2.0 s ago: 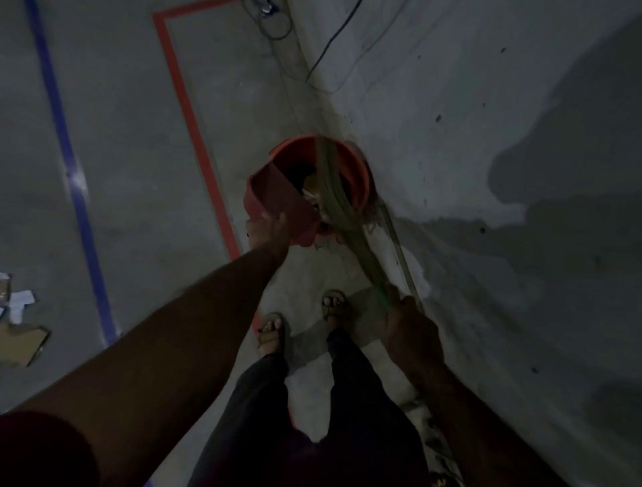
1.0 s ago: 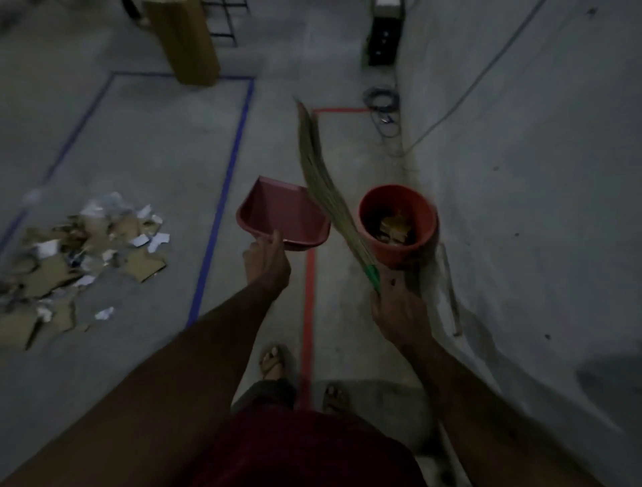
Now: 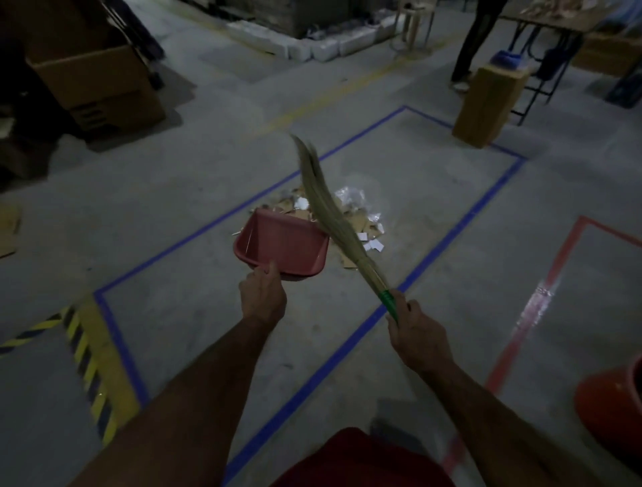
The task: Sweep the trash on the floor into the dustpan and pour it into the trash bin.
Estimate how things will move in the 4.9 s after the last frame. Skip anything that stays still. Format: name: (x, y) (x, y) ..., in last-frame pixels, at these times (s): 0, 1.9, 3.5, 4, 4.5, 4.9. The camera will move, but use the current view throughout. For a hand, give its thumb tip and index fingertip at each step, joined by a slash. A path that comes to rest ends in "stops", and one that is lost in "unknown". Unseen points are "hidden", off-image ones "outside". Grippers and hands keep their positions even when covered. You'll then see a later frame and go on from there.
red plastic dustpan: (282, 244) (242, 208) (278, 224) (280, 230) stops
grass broom with green handle: (341, 233) (283, 219) (325, 218) (304, 224) (319, 205) (304, 212)
torn corrugated cardboard scrap: hidden (289, 197) (292, 194) (283, 200) (282, 226) (283, 223)
left hand: (271, 286)/(271, 272) (236, 223)/(234, 220) (269, 235)/(268, 232) (271, 239)/(272, 234) (273, 238)/(273, 234) (277, 235)/(278, 231)
right hand: (389, 317)/(397, 291) (296, 238)/(298, 236) (347, 225)/(340, 219) (336, 231)/(331, 222) (339, 225)/(339, 217) (319, 226)/(319, 220)

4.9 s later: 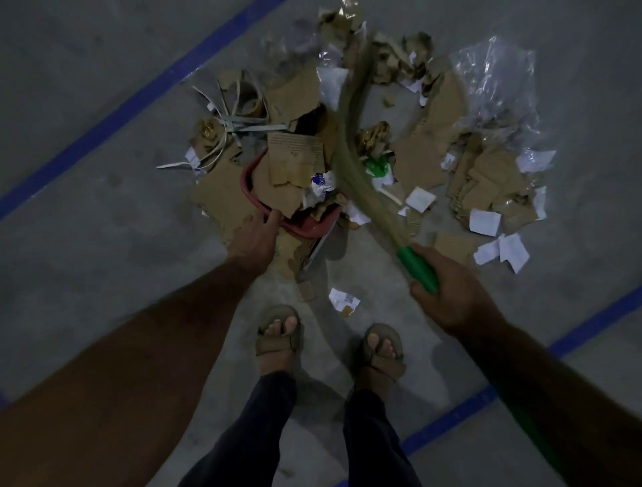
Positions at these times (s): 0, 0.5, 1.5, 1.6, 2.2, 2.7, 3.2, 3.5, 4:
red plastic dustpan: (291, 203) (303, 208) hidden hidden hidden hidden hidden hidden outside
grass broom with green handle: (366, 196) (368, 265) hidden hidden hidden hidden hidden hidden outside
torn corrugated cardboard scrap: (295, 160) (300, 161) outside hidden hidden hidden hidden hidden outside
left hand: (271, 235)/(275, 216) (287, 253)/(290, 237) unknown
right hand: (409, 283)/(413, 245) (417, 410)/(422, 353) unknown

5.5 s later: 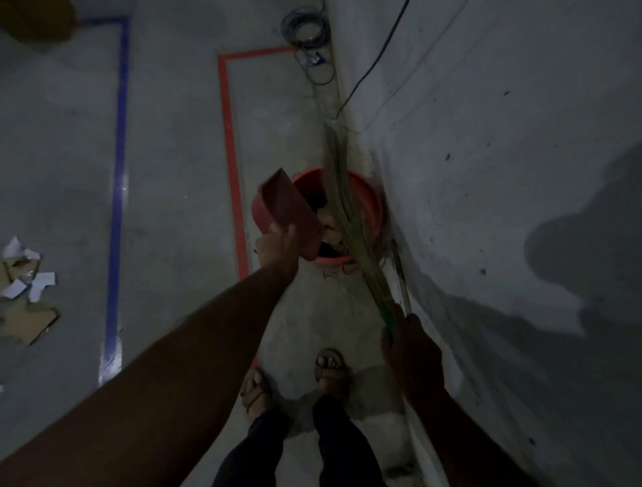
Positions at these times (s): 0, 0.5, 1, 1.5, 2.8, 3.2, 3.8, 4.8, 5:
red plastic dustpan: (287, 212) (136, 263) outside outside outside outside outside outside outside
grass broom with green handle: (358, 246) (216, 219) outside outside outside outside outside outside outside
left hand: (291, 241)/(288, 230) (140, 330)/(128, 293) outside outside outside outside outside outside outside
right hand: (381, 323)/(393, 317) (301, 329)/(301, 286) outside outside outside outside outside outside outside

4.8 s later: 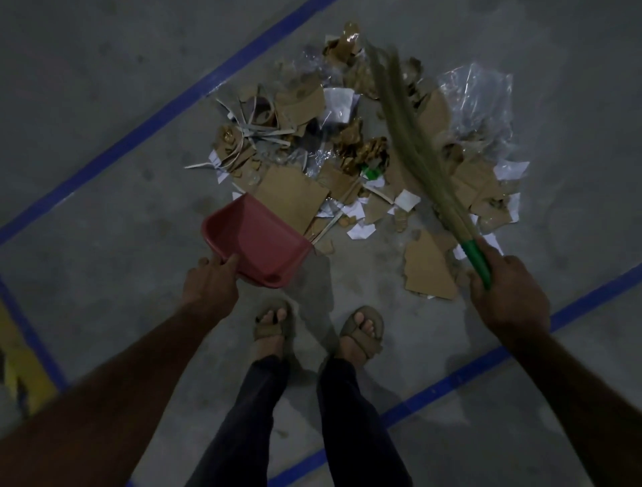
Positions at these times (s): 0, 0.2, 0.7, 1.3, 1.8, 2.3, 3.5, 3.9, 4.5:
red plastic dustpan: (257, 241) (237, 245) (263, 230) (293, 238) (306, 230) (311, 223) hidden hidden hidden
grass broom with green handle: (433, 183) (419, 179) (359, 230) (350, 262) (356, 280) (372, 282) hidden hidden hidden
large square cardboard piece: (290, 197) (290, 197) (281, 200) (295, 211) (302, 196) (303, 182) hidden hidden hidden
left hand: (233, 278)/(232, 264) (217, 277)/(218, 265) (230, 252)/(232, 241) (269, 268)/(271, 258) (283, 272)/(287, 258) (287, 277)/(290, 260) unknown
right hand: (473, 272)/(483, 239) (460, 259)/(468, 226) (402, 284)/(401, 256) (367, 340)/(376, 312) (376, 382)/(388, 351) (396, 435)/(405, 395) unknown

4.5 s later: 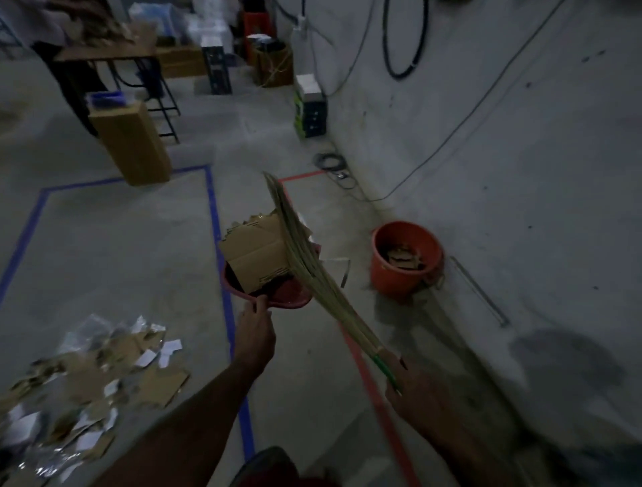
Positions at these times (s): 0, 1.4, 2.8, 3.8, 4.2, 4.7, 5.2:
red plastic dustpan: (270, 275) (420, 231) (395, 228) (161, 439) outside outside outside
grass broom with green handle: (323, 288) (454, 237) (422, 213) (209, 345) (53, 401) outside outside
large square cardboard piece: (257, 252) (421, 212) (452, 213) hidden hidden hidden hidden
left hand: (268, 313)/(266, 305) (421, 250)/(417, 242) (406, 251)/(392, 242) (206, 482)/(188, 477) outside outside outside
right hand: (388, 385)/(381, 357) (499, 273)/(492, 258) (476, 247)/(466, 231) (302, 336)/(283, 318) (165, 376)/(148, 361) (31, 448)/(13, 439) outside

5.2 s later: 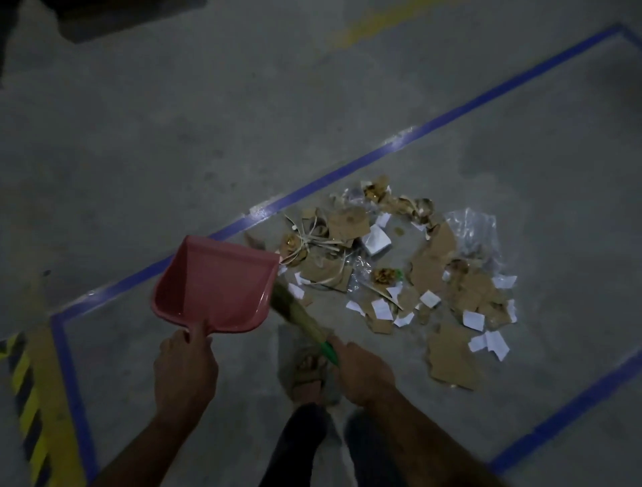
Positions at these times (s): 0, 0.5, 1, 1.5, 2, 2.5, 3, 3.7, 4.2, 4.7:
red plastic dustpan: (216, 284) (275, 276) (297, 283) (330, 283) (361, 278) (365, 283) (413, 259) (454, 304) hidden hidden
grass broom with green handle: (301, 319) (371, 304) (396, 288) (430, 278) (404, 296) (403, 313) (465, 305) outside hidden hidden
rectangular cardboard piece: (327, 269) (327, 269) (327, 269) (327, 269) (386, 268) (399, 275) (494, 267) hidden hidden hidden
left hand: (201, 350)/(200, 336) (258, 319)/(256, 307) (273, 313)/(274, 304) (309, 300)/(311, 293) (343, 295)/(349, 285) (352, 308)/(355, 302) (383, 301)/(392, 283) (345, 400)/(376, 365) outside unknown
right hand: (333, 359)/(332, 336) (397, 380)/(400, 364) (434, 390)/(443, 362) (457, 333)/(457, 310) (434, 351)/(436, 331) (412, 377)/(421, 354) (484, 423)/(497, 385) outside unknown

